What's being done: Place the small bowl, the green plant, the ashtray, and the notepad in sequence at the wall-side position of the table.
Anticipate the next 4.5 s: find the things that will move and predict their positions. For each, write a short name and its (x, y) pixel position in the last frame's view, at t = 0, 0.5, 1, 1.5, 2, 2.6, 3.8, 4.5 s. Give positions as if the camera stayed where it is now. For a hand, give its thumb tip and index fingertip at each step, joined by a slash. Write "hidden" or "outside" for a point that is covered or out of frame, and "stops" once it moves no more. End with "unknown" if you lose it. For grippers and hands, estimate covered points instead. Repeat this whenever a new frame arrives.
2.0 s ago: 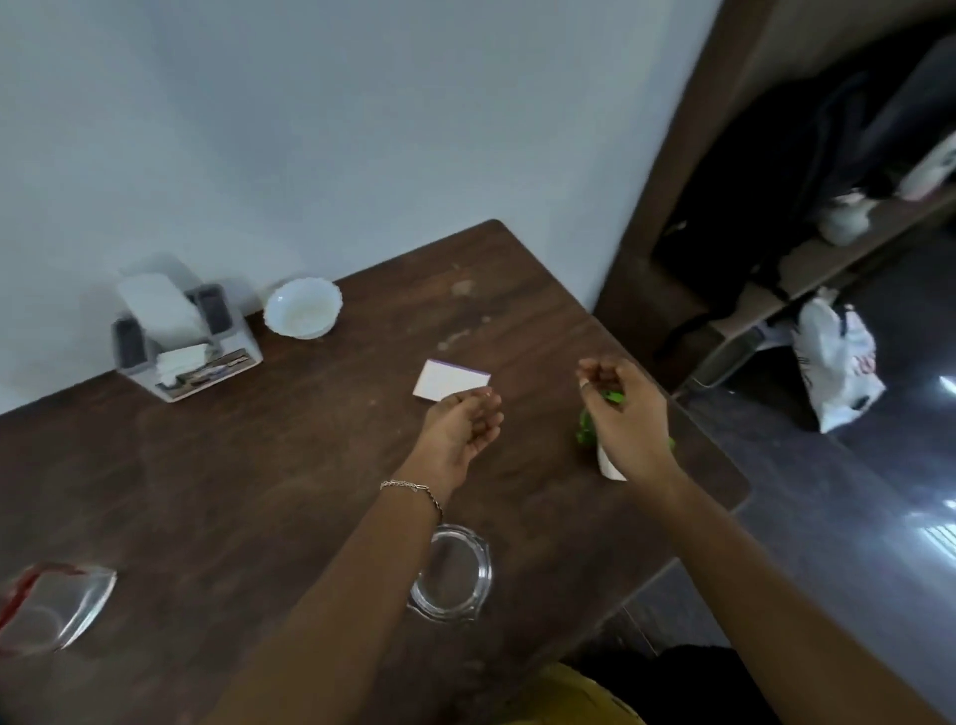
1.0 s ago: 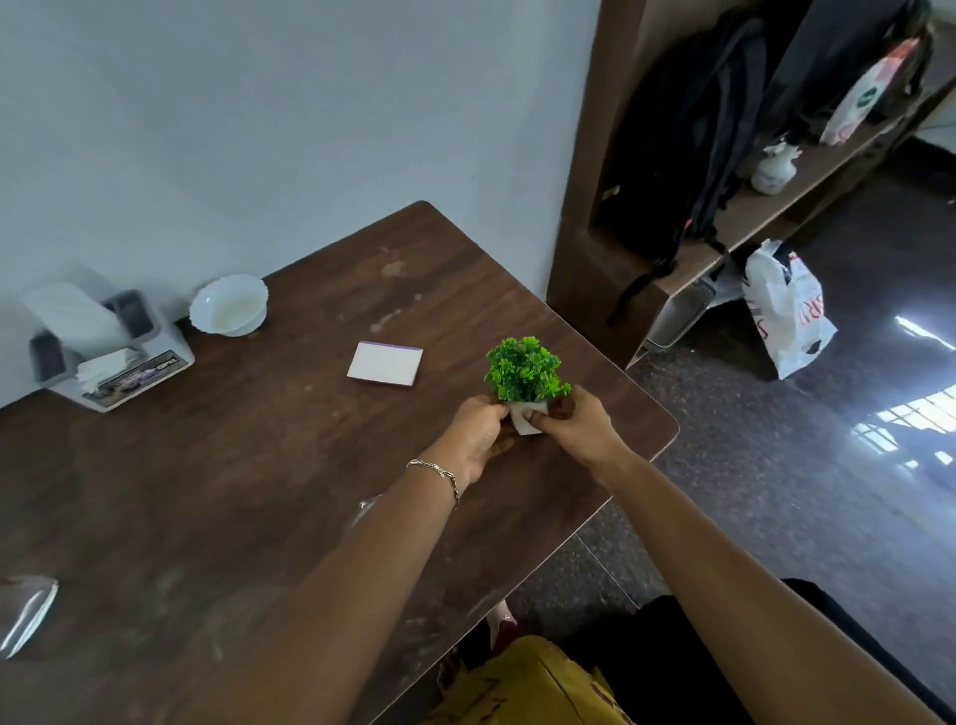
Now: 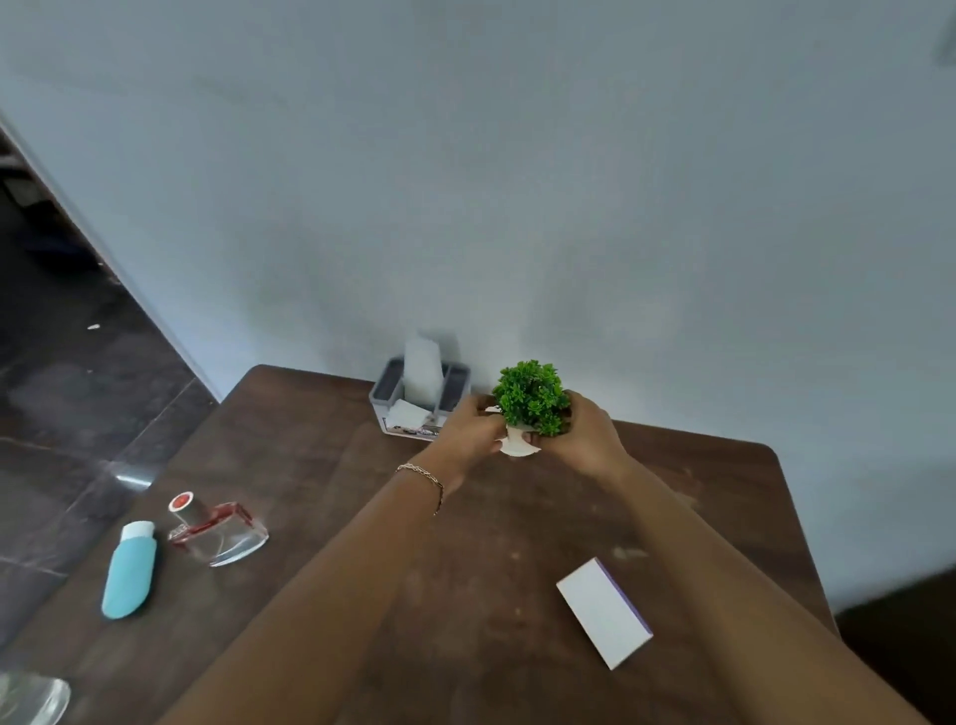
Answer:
clear glass ashtray: outside outside outside outside outside outside outside (587, 508)
left hand: (508, 424)/(502, 404) (495, 416)/(495, 401) (501, 424)/(496, 410) (491, 432)/(474, 415) (461, 572)/(460, 554) outside (429, 723)/outside (565, 513)/(563, 506)
right hand: (519, 438)/(542, 408) (515, 426)/(538, 402) (520, 435)/(538, 410) (522, 463)/(560, 392) (482, 672)/(527, 566) outside (532, 707)/outside (610, 535)/(615, 528)

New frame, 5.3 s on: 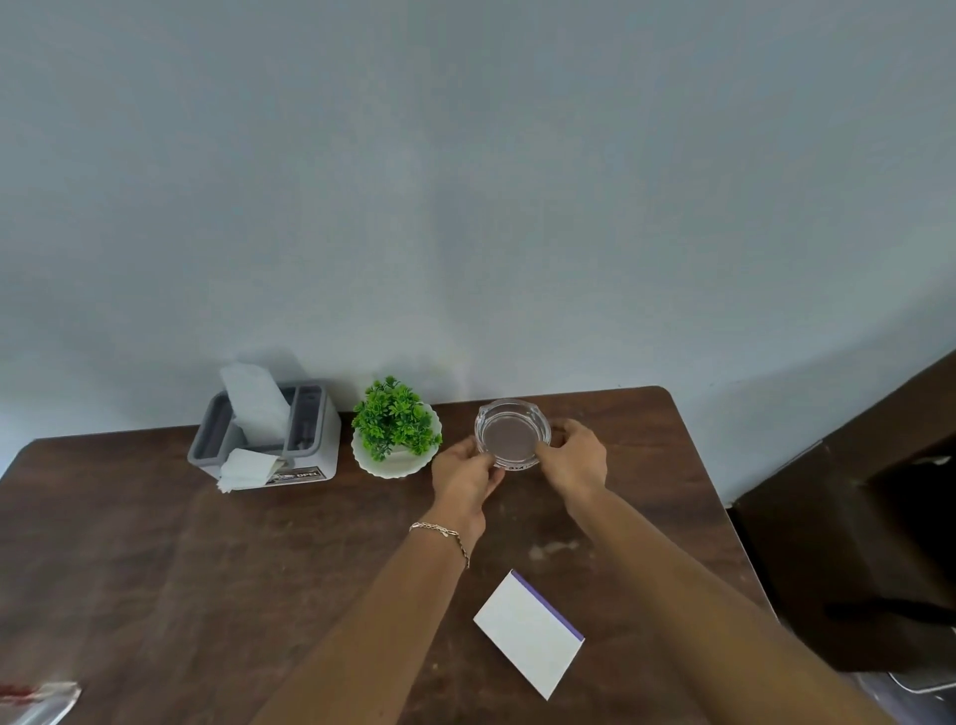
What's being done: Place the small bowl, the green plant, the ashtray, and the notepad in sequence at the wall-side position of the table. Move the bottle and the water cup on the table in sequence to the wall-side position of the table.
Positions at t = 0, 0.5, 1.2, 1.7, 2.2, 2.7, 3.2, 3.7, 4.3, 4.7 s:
white notepad with purple edge: (529, 632) (529, 632) (524, 628) (542, 620) (612, 474) (608, 425) stops
left hand: (499, 459)/(499, 435) (499, 463)/(483, 439) (487, 671)/(476, 637) (522, 668)/(511, 633) (576, 509)/(581, 494) (567, 505)/(576, 493) (569, 504)/(579, 497) (429, 623)/(441, 610) outside outside
right hand: (536, 444)/(544, 423) (528, 451)/(554, 429) (506, 699)/(562, 585) (544, 679)/(582, 594) (607, 507)/(647, 478) (600, 446)/(638, 424) (599, 450)/(643, 430) (495, 585)/(499, 590) outside outside

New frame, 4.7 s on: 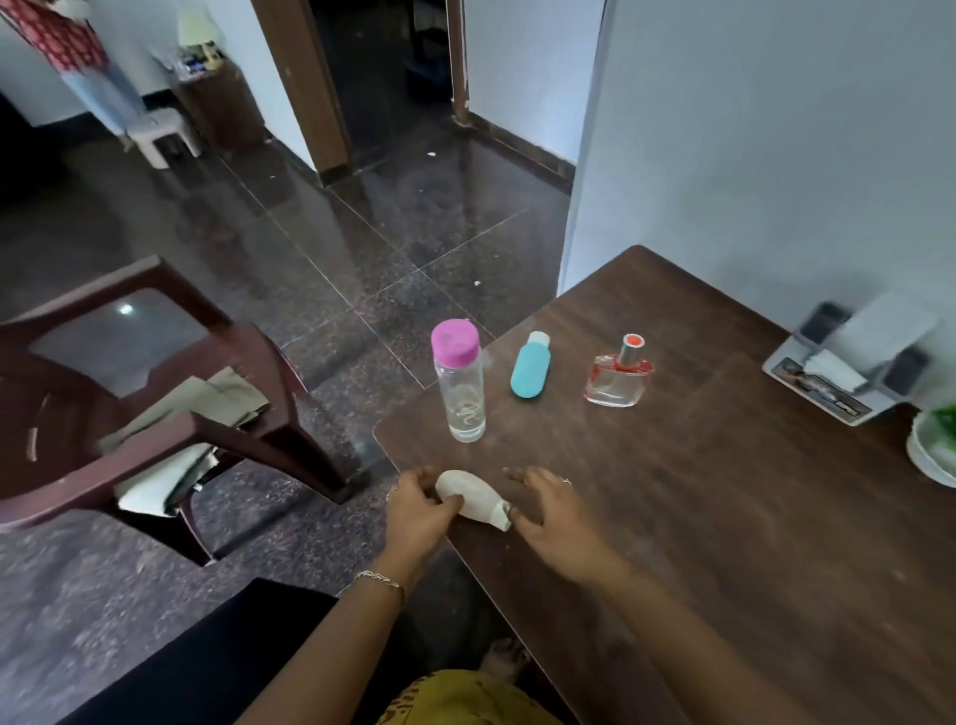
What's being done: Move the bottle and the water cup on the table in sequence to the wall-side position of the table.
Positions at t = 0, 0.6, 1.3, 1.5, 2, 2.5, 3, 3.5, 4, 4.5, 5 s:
cream squeeze bottle: (474, 498) (526, 502) (630, 455) (634, 455) (671, 424) (756, 356) (795, 338) (790, 341) (776, 315) (719, 273) (725, 276)
teal squeeze bottle: (530, 366) (530, 366) (532, 355) (534, 357) (552, 331) (692, 255) (761, 289) (771, 298) stops
left hand: (463, 499)/(435, 473) (511, 482)/(515, 458) (548, 392)/(541, 347) (540, 389)/(544, 349) (549, 329)/(544, 321) (686, 232)/(674, 227) (763, 274)/(764, 265) (781, 283)/(783, 272) (746, 326)/(766, 287) (718, 277)/(723, 256) (720, 278)/(723, 263)
right hand: (505, 503)/(504, 467) (508, 502)/(532, 477) (628, 441)/(636, 440) (635, 439)/(642, 437) (674, 412)/(683, 409) (764, 343)/(789, 337) (797, 332)/(819, 328) (792, 335)/(817, 329) (780, 309)/(806, 300) (793, 312)/(794, 299) (802, 327)/(794, 312)

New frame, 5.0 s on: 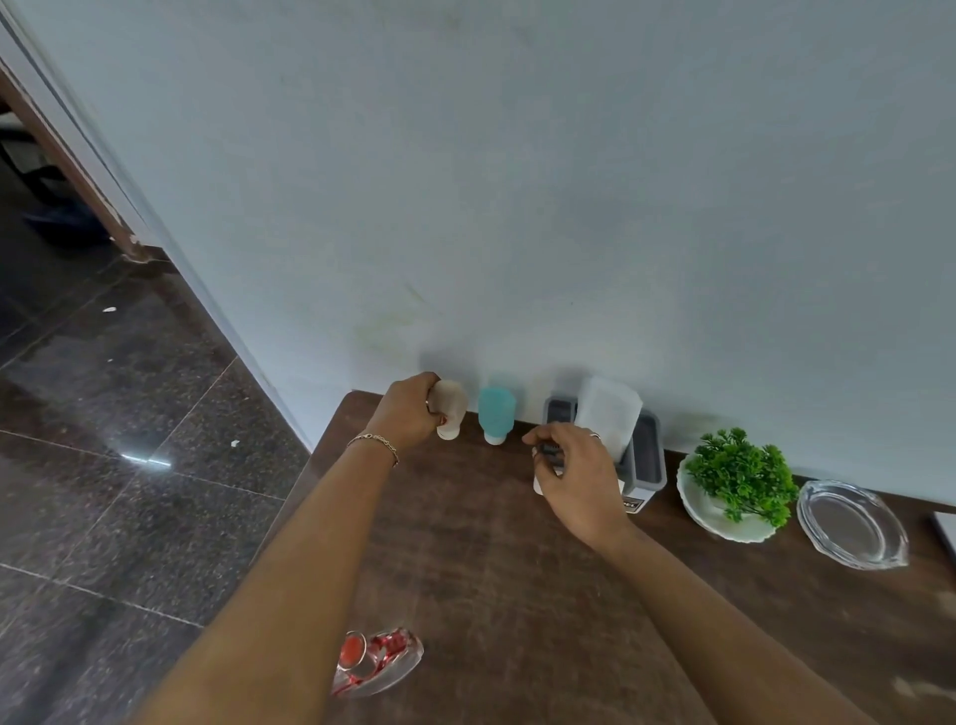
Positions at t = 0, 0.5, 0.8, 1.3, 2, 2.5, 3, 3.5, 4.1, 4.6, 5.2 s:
glass perfume bottle with red top: (378, 661) (378, 661) (378, 661) (376, 658) (395, 577) (381, 418) (387, 406) stops
left hand: (442, 418)/(438, 395) (430, 423)/(427, 385) (434, 448)/(398, 391) (354, 654)/(353, 638) (378, 603)/(383, 552) (365, 426)/(370, 394) (375, 407)/(380, 375) (343, 431)/(303, 372) outside outside outside
right hand: (541, 455)/(525, 442) (532, 462)/(518, 451) (496, 505)/(485, 485) (389, 707)/(388, 602) (408, 616)/(403, 557) (469, 495)/(459, 462) (475, 482)/(464, 463) (457, 509)/(449, 465) outside/(343, 611) outside outside

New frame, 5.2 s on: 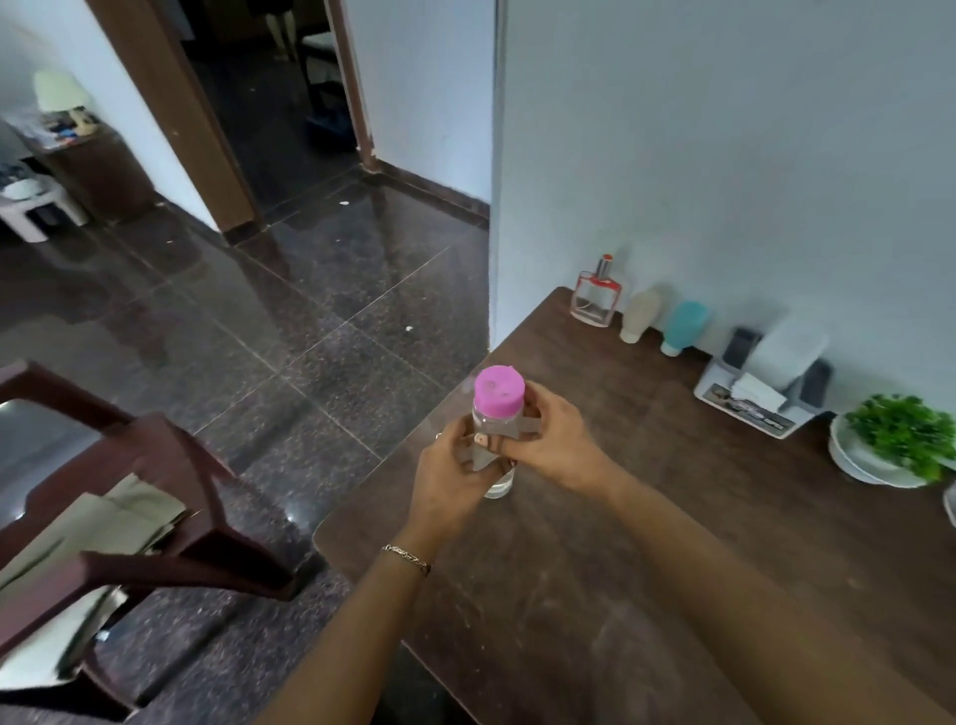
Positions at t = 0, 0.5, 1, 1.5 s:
clear water bottle with pink lid: (497, 431) (645, 360) (665, 314) (662, 310)
left hand: (513, 463)/(493, 425) (647, 396)/(637, 350) (671, 342)/(657, 312) (668, 338)/(651, 305)
right hand: (475, 440)/(494, 385) (631, 358)/(660, 317) (678, 302)/(711, 272) (677, 303)/(702, 272)

